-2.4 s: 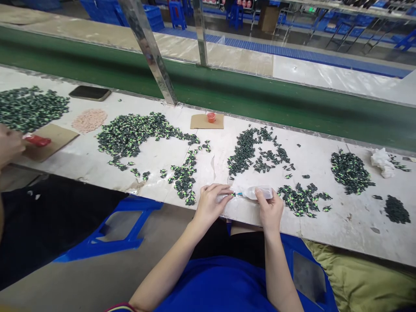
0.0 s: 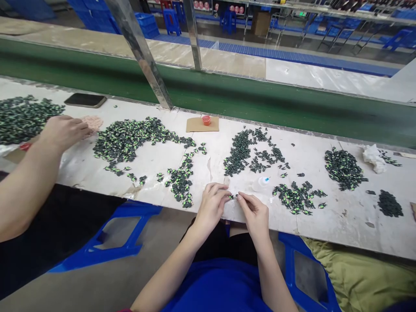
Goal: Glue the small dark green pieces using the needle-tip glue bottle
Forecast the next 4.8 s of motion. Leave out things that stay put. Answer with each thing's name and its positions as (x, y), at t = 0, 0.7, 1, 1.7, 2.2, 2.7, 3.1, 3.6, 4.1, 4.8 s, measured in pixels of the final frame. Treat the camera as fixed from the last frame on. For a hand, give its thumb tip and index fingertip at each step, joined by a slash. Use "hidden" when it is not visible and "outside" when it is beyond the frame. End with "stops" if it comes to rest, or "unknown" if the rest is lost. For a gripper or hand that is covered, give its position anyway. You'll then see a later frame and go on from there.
needle-tip glue bottle: (263, 183) (263, 183) (263, 183) (263, 183) (263, 183) (263, 183) (262, 184) (272, 195) (263, 197) (255, 196)
dark green piece with lime markings: (231, 197) (234, 199) (236, 200) (237, 201) (239, 204) hidden hidden hidden hidden hidden
small plain dark green piece: (237, 196) (237, 198) (237, 200) (238, 201) (240, 204) hidden hidden hidden hidden hidden
left hand: (226, 196)/(232, 196) (227, 198)/(235, 199) (229, 197)/(238, 201) (233, 203)/(238, 202) (236, 206)/(241, 204) (192, 170)/(196, 166) (193, 164)/(196, 165) (230, 195)/(233, 197) (227, 198)/(231, 192) (228, 198)/(228, 195)
right hand: (239, 198)/(236, 195) (238, 202)/(234, 202) (239, 203)/(236, 203) (239, 206)/(238, 208) (241, 207)/(241, 210) (288, 198)/(290, 190) (253, 187)/(262, 181) (266, 197)/(271, 194) (257, 191)/(258, 199) (249, 191)/(249, 197)

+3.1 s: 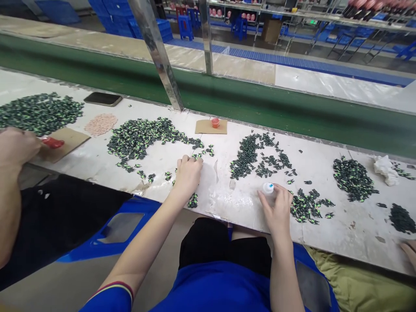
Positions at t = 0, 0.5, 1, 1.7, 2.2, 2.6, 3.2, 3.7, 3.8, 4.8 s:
needle-tip glue bottle: (268, 190) (278, 202) (268, 203) (260, 202) (261, 202) (260, 201) (273, 191) (266, 184) stops
left hand: (200, 165)/(202, 167) (235, 199)/(238, 201) (232, 201)/(236, 196) (233, 202)/(233, 198) (233, 201)/(233, 198) (233, 202)/(232, 199) (231, 187)/(232, 186) (229, 179)/(232, 181) (229, 179)/(233, 179) (231, 202)/(237, 202)
right hand: (259, 192)/(267, 187) (272, 203)/(277, 201) (263, 196)/(264, 204) (255, 196)/(254, 202) (256, 196)/(256, 203) (255, 197)/(255, 203) (263, 193)/(277, 190) (263, 196)/(277, 192) (258, 197)/(267, 194) (242, 204)/(238, 202)

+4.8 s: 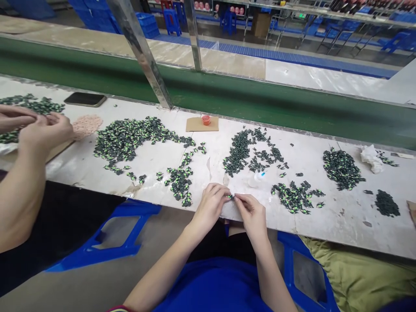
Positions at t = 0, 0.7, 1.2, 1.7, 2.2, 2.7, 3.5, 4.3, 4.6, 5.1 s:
needle-tip glue bottle: (258, 178) (258, 178) (258, 178) (258, 178) (258, 178) (258, 178) (274, 193) (258, 197) stops
dark green piece with lime markings: (231, 197) (233, 200) (235, 203) (238, 205) (241, 205) hidden hidden hidden hidden hidden
small plain dark green piece: (234, 197) (235, 200) (237, 203) (239, 205) (242, 205) hidden hidden hidden hidden hidden
left hand: (226, 197)/(232, 197) (228, 198)/(235, 201) (231, 205)/(236, 201) (235, 207)/(240, 205) (238, 210)/(243, 208) (190, 160)/(194, 160) (233, 198)/(234, 199) (230, 198)/(232, 197) stops
right hand: (236, 198)/(232, 197) (236, 203)/(234, 202) (238, 207)/(240, 198) (241, 210)/(244, 195) (242, 209)/(242, 203) (260, 192)/(272, 180) (278, 191)/(272, 190) (256, 192)/(254, 199) (256, 192)/(254, 199) (258, 192)/(258, 205)

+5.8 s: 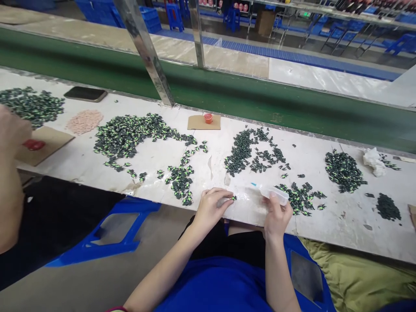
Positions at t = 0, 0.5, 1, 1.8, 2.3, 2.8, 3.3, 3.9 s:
needle-tip glue bottle: (274, 194) (259, 183) stops
left hand: (231, 200)/(233, 197) (224, 167)/(227, 168) (216, 168)/(219, 170) (226, 173)/(231, 175) (231, 179)/(234, 181) (232, 178)/(234, 182) (236, 182)/(241, 181) (241, 183)/(241, 185)
right hand: (271, 192)/(270, 192) (249, 184)/(263, 177) (256, 195)/(269, 190) (245, 196)/(246, 194) (242, 195)/(242, 192) (243, 194)/(242, 190) stops

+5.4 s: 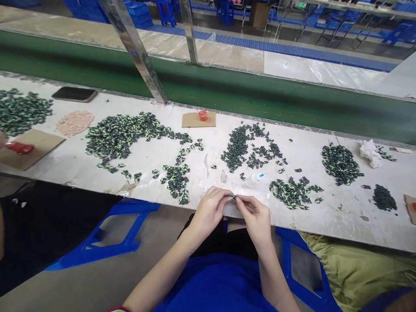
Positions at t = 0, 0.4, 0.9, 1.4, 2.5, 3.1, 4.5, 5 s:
needle-tip glue bottle: (257, 178) (257, 178) (257, 178) (257, 178) (260, 181) (271, 192) (255, 189) (255, 188)
dark green piece with lime markings: (233, 197) (234, 204) (235, 204) (235, 208) hidden hidden hidden hidden
dark green piece with lime markings: (214, 166) (214, 166) (214, 166) (214, 166) (214, 166) (230, 192) stops
small plain dark green piece: (235, 197) (236, 203) (236, 204) (236, 208) hidden hidden hidden hidden
left hand: (228, 196)/(234, 198) (229, 201)/(237, 205) (231, 205)/(235, 205) (232, 210)/(237, 210) (211, 166)/(215, 165) (228, 193)/(233, 188) (227, 193)/(229, 188) (228, 192)/(229, 188)
right hand: (236, 200)/(233, 199) (237, 207)/(237, 209) (238, 208)/(238, 193) (236, 211)/(244, 201) (251, 187)/(264, 175) (268, 192)/(270, 192) (254, 185)/(254, 191) (254, 186)/(255, 191)

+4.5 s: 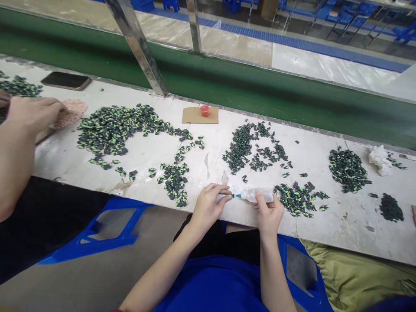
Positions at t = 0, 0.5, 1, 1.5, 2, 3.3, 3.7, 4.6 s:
needle-tip glue bottle: (259, 196) (259, 195) (260, 197) (256, 192) (221, 182) stops
dark green piece with lime markings: (232, 196) (232, 195) (232, 197) (224, 199) (204, 203) (224, 209) (227, 214) (235, 215)
small plain dark green piece: (245, 179) (245, 179) (245, 179) (245, 179) (246, 179) (230, 203) (230, 209) (237, 210)
left hand: (228, 196)/(230, 191) (228, 195)/(230, 191) (228, 195)/(230, 192) (221, 197)/(221, 190) (208, 202)/(201, 193) (222, 206)/(224, 198) (222, 208)/(225, 201) (233, 215)/(226, 197)
right hand: (257, 190)/(256, 196) (257, 191)/(257, 196) (258, 192)/(258, 196) (247, 194)/(262, 191) (240, 185)/(245, 176) (231, 209)/(229, 207) (229, 212)/(235, 201) (238, 215)/(244, 202)

